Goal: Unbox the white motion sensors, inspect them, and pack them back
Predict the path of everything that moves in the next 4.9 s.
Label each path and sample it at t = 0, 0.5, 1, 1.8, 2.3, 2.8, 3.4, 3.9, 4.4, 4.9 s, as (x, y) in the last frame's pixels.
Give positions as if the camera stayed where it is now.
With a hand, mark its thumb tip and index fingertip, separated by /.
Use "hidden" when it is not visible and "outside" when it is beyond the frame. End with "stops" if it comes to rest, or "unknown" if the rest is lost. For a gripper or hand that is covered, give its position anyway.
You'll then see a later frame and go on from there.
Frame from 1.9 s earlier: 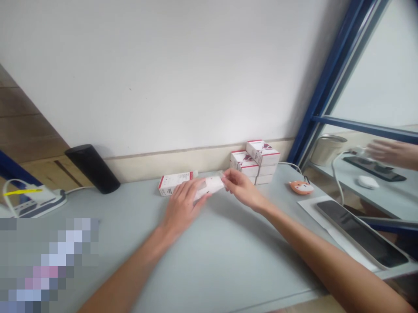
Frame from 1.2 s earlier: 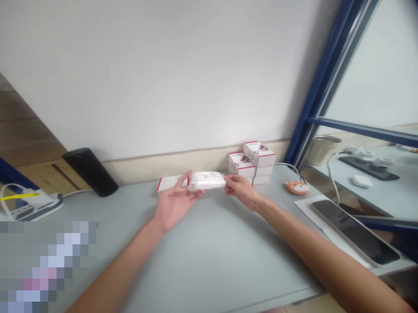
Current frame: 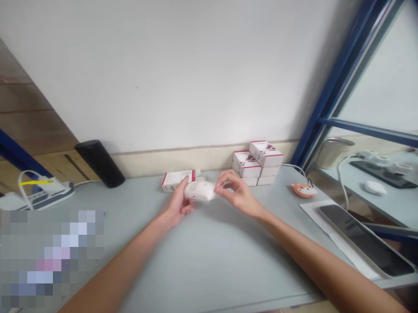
white motion sensor in clear wrap: (199, 190) (204, 201) (223, 173) (210, 176) hidden hidden hidden hidden hidden hidden
white and red cardboard box: (178, 180) (178, 180) (190, 185) (196, 188) (205, 189) (206, 195) (207, 194) (200, 190) (196, 187) (202, 192)
left hand: (190, 176)/(199, 191) (190, 177)/(198, 181) (195, 195)/(198, 176) (200, 193)/(198, 172) (213, 201)/(201, 174) (217, 208)/(206, 184) (219, 204)/(203, 180) (211, 195)/(196, 179) (192, 175)/(193, 181) (201, 188)/(201, 172)
right hand: (216, 189)/(219, 186) (206, 222)/(200, 184) (217, 186)/(230, 170) (208, 204)/(202, 183) (214, 196)/(212, 179) (216, 204)/(217, 191) (219, 193)/(222, 190) (207, 203)/(202, 186) (208, 205)/(200, 188) (213, 196)/(209, 194)

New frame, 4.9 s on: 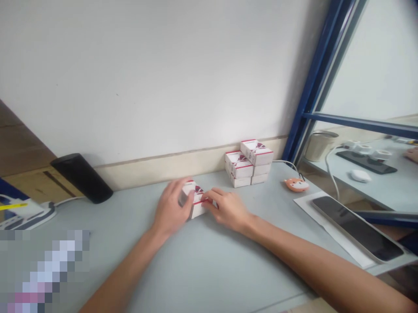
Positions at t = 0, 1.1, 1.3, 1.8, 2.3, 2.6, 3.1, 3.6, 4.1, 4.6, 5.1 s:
white and red cardboard box: (195, 199) (176, 185) stops
white and red cardboard box: (239, 164) (230, 166) (217, 174) (198, 195) (213, 200) (215, 213) (202, 204) (201, 198) (203, 196) stops
white motion sensor: hidden hidden hidden hidden hidden hidden (202, 206) (203, 199) (203, 195) (203, 193) (202, 192)
left hand: (193, 195)/(193, 179) (174, 195)/(188, 181) (194, 191)/(189, 176) (202, 200)/(193, 178) (208, 209)/(216, 205) (212, 215)/(219, 214) (209, 208)/(197, 213) (204, 204)/(201, 203) (204, 203)/(200, 201) (203, 203)/(200, 202) (202, 204)/(205, 205)
right hand: (206, 202)/(203, 200) (229, 174)/(227, 162) (223, 172)/(223, 167) (206, 199)/(204, 178) (221, 178)/(215, 178) (213, 183)/(208, 188) (224, 189)/(210, 186) (214, 193)/(209, 191) (239, 168)/(237, 169) (236, 169)/(236, 171) (227, 192)/(213, 197)

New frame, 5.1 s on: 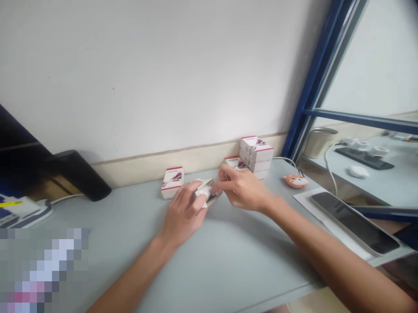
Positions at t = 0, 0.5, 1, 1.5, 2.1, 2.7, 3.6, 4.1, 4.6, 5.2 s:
white and red cardboard box: (204, 193) (200, 189) (198, 186) (199, 188) (199, 187) (198, 186) (197, 186) (206, 192) (203, 186) (203, 190)
left hand: (202, 200)/(205, 201) (202, 196)/(200, 194) (201, 195)/(196, 187) (201, 197)/(200, 191) (201, 195)/(197, 188) (201, 196)/(198, 188) (201, 195)/(195, 187) (204, 203)/(210, 195) (201, 200)/(204, 179) (194, 199)/(202, 179)
right hand: (227, 188)/(213, 193) (223, 187)/(211, 190) (218, 180)/(215, 180) (222, 190)/(209, 191) (225, 174)/(218, 174) (223, 185)/(209, 187) (243, 165)/(239, 166) (221, 183)/(212, 184) (218, 181)/(216, 179) (218, 187)/(219, 191)

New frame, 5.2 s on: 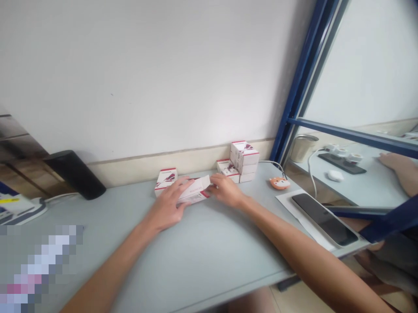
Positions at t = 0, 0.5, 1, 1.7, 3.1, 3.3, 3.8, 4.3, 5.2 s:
white motion sensor: hidden (208, 177) (205, 175) (215, 164) (207, 198) (208, 204) (201, 209) (200, 208) (199, 212)
clear plastic bag: hidden (208, 176) (206, 174) (217, 162) (212, 180) (231, 159) (193, 162) (194, 166) (194, 166)
left hand: (185, 199)/(193, 181) (190, 199)/(192, 179) (189, 197)/(189, 179) (193, 195)/(190, 180) (202, 199)/(211, 193) (206, 204)/(211, 196) (202, 206)/(210, 198) (192, 202)/(208, 199) (194, 205)/(209, 215)
right hand: (209, 188)/(209, 192) (217, 173)/(215, 175) (207, 182)/(206, 174) (226, 159)/(226, 153) (218, 160)/(217, 168) (244, 145)/(243, 147) (201, 158)/(200, 155) (205, 177)/(201, 182) (241, 138)/(239, 153)

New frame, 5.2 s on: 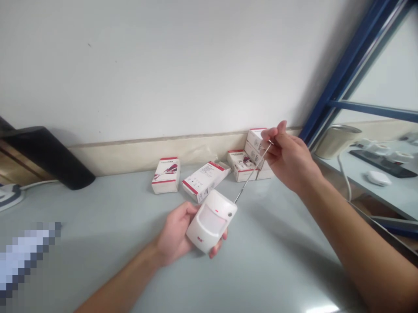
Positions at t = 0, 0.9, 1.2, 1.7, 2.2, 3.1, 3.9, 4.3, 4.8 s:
white motion sensor: (212, 222) (215, 223) (216, 224) (216, 229) (209, 222) (198, 210) (202, 212) (207, 214) (208, 213)
clear plastic bag: (203, 155) (203, 155) (203, 155) (203, 155) (203, 155) (203, 155) (222, 142) (253, 161) (245, 173)
left hand: (202, 207)/(224, 224) (206, 208)/(228, 227) (205, 210)/(226, 226) (208, 218)/(229, 224) (199, 208)/(221, 212) (192, 202)/(210, 204) (193, 204)/(213, 205) (196, 204)/(216, 206) (196, 205)/(217, 204)
right hand: (282, 116)/(270, 139) (298, 121)/(284, 137) (300, 122)/(291, 134) (314, 131)/(290, 142) (249, 168)/(230, 179) (222, 190)/(210, 179) (239, 142)/(237, 145) (276, 154)/(273, 153) (264, 162)/(260, 166)

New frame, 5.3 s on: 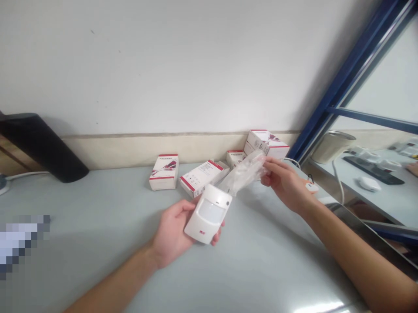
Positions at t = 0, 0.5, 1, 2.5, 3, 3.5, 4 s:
clear plastic bag: (244, 173) (241, 178) (237, 176) (235, 171) (216, 166) (226, 167) (234, 175)
left hand: (197, 204)/(218, 205) (194, 202)/(215, 204) (198, 205)/(217, 196) (212, 203)/(211, 200) (210, 194)/(213, 196) (211, 197)/(220, 197) (217, 205)/(214, 199)
right hand: (263, 162)/(262, 167) (256, 166)/(253, 169) (235, 197)/(232, 190) (236, 202)/(229, 195) (236, 209)/(226, 200) (234, 193)/(233, 197) (230, 214)/(231, 214)

